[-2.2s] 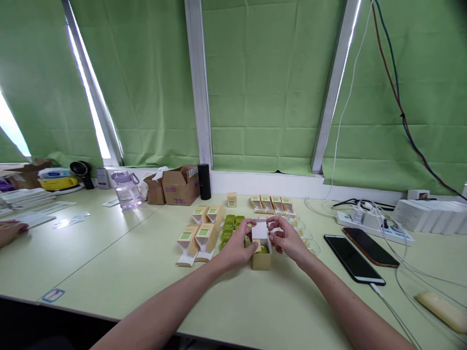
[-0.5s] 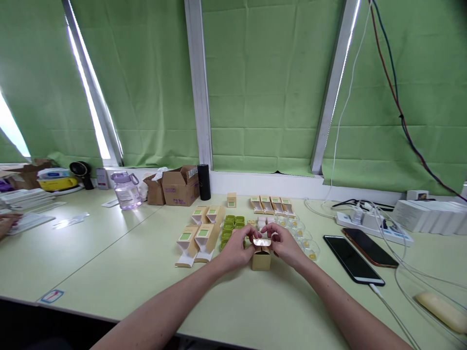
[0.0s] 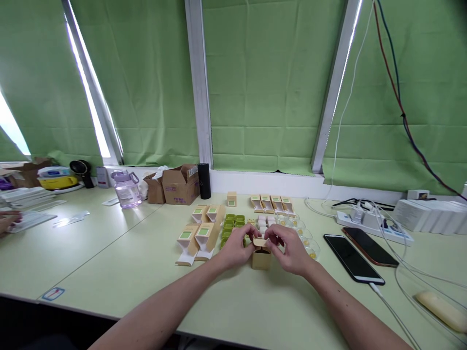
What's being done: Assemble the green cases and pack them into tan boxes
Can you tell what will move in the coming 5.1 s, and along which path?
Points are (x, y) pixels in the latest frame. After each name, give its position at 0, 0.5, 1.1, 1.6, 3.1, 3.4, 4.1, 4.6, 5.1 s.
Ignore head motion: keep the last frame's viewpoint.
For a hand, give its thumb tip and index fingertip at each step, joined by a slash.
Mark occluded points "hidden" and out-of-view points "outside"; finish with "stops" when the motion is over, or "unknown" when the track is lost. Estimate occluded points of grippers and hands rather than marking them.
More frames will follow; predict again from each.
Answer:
tan cardboard box: (261, 256) (261, 256) (261, 256) (261, 255) (260, 253) (260, 253) (263, 254) (266, 254) (242, 193)
left hand: (256, 244)/(257, 241) (257, 238)/(260, 236) (259, 243)/(261, 237) (255, 248)/(262, 238) (250, 240)/(258, 230) (250, 237)/(257, 232) (260, 249)/(265, 235) (264, 258)/(270, 247) (243, 198)/(248, 187)
right hand: (267, 243)/(268, 244) (269, 250)/(269, 250) (270, 252)/(270, 254) (270, 251)/(272, 256) (273, 255)/(263, 236) (279, 249)/(266, 235) (281, 233)/(273, 222) (282, 229)/(275, 216) (279, 230)/(273, 218)

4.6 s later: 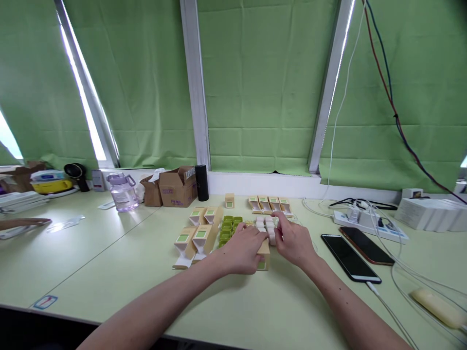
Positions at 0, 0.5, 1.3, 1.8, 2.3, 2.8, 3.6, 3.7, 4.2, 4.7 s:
tan cardboard box: (263, 256) (239, 195) (231, 205) hidden hidden hidden (228, 204) stops
green case shell: hidden (238, 247) (238, 247) (238, 247) (238, 247) (238, 247) (239, 249) (239, 250) (250, 242) (261, 227)
left hand: (262, 260)/(267, 248) (240, 200)/(245, 189) (230, 207)/(232, 199) unknown
right hand: (279, 230)/(272, 218) (277, 232)/(270, 220) (269, 239)/(262, 224) (269, 239)/(262, 225) (266, 241)/(259, 228) (263, 248)/(258, 245) (260, 252)/(256, 251) (260, 252)/(255, 249) (256, 252)/(252, 233) (265, 233)/(266, 218)

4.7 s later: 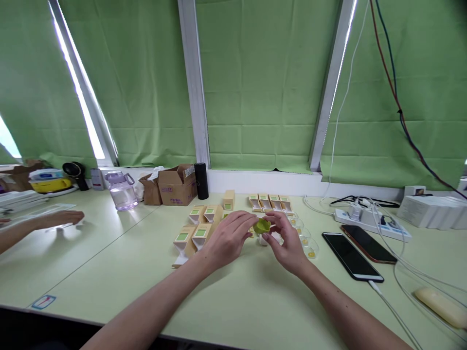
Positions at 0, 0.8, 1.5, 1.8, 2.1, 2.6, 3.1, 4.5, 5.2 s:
green case shell: (262, 226) (257, 224) (250, 227) (245, 217) (247, 221) (246, 220) (246, 220) (253, 227) (255, 230)
small gold metal piece: hidden hidden hidden hidden hidden hidden (257, 242) (265, 226) (259, 230)
left hand: (249, 231)/(261, 221) (254, 228)/(254, 224) (246, 233)/(256, 222) (242, 227)/(241, 212) (245, 230)/(244, 214) (244, 229)/(243, 213) (244, 229)/(242, 213) (252, 236)/(250, 220) (255, 239)/(255, 223)
right hand: (265, 232)/(267, 216) (260, 233)/(260, 218) (261, 231)/(258, 223) (259, 247)/(251, 239) (254, 250)/(251, 248) (256, 246)/(249, 244) (259, 241)/(255, 244) (266, 226)/(266, 223) (265, 232)/(260, 230)

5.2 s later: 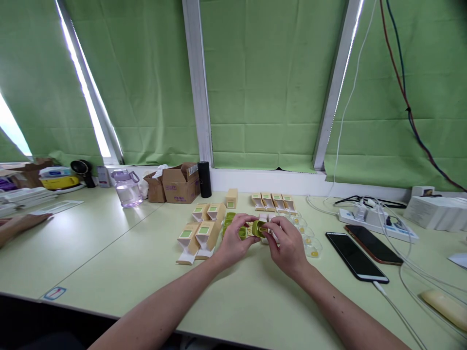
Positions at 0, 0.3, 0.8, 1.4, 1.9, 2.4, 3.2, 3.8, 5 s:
left hand: (259, 237)/(258, 221) (260, 240)/(259, 223) (262, 242)/(260, 225) (257, 236)/(257, 221) (258, 235)/(258, 218) (259, 228)/(257, 229) (259, 228)/(256, 230) (259, 228)/(255, 230) (258, 226)/(252, 229)
right hand: (269, 230)/(263, 228) (268, 230)/(264, 231) (267, 231)/(263, 234) (268, 236)/(261, 226) (269, 235)/(262, 217) (270, 236)/(263, 221) stops

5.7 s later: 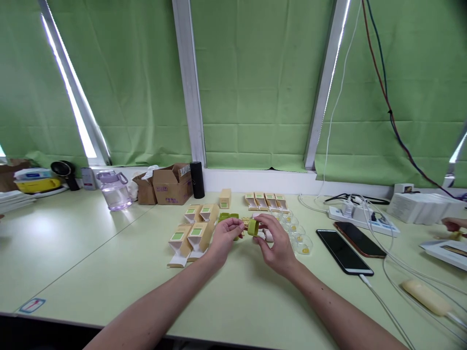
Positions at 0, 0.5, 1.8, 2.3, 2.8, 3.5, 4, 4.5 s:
left hand: (248, 225)/(244, 227) (242, 228)/(241, 215) (247, 233)/(252, 220) stops
right hand: (259, 236)/(254, 220) (262, 234)/(256, 217) (258, 234)/(249, 225) (258, 234)/(249, 226) (258, 235)/(249, 228) (258, 234)/(248, 227) (259, 234)/(248, 225) (259, 234)/(252, 220)

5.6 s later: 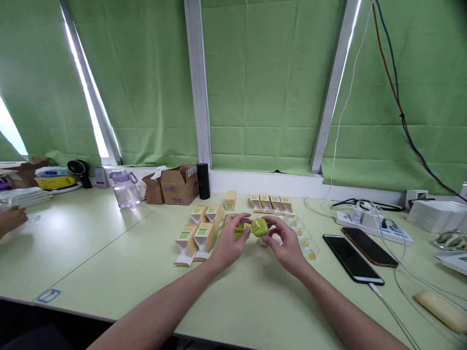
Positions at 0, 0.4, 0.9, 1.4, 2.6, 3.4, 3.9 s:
green case shell: (260, 227) (258, 233) (249, 222) (249, 222) (248, 221) (249, 222) (253, 226)
white plastic insert: (264, 241) (264, 241) (264, 241) (263, 239) (273, 220) (270, 224) (263, 228)
left hand: (249, 228)/(251, 218) (250, 237)/(263, 226) (253, 232)/(247, 216) (254, 232)/(246, 215) (251, 225)/(244, 214) (250, 223)/(249, 214) (255, 227)/(254, 219)
right hand: (263, 235)/(261, 220) (264, 233)/(259, 220) (271, 241)/(265, 234) (267, 241)/(264, 236) (276, 220)/(275, 215) (268, 225)/(267, 218) (263, 226)/(261, 224)

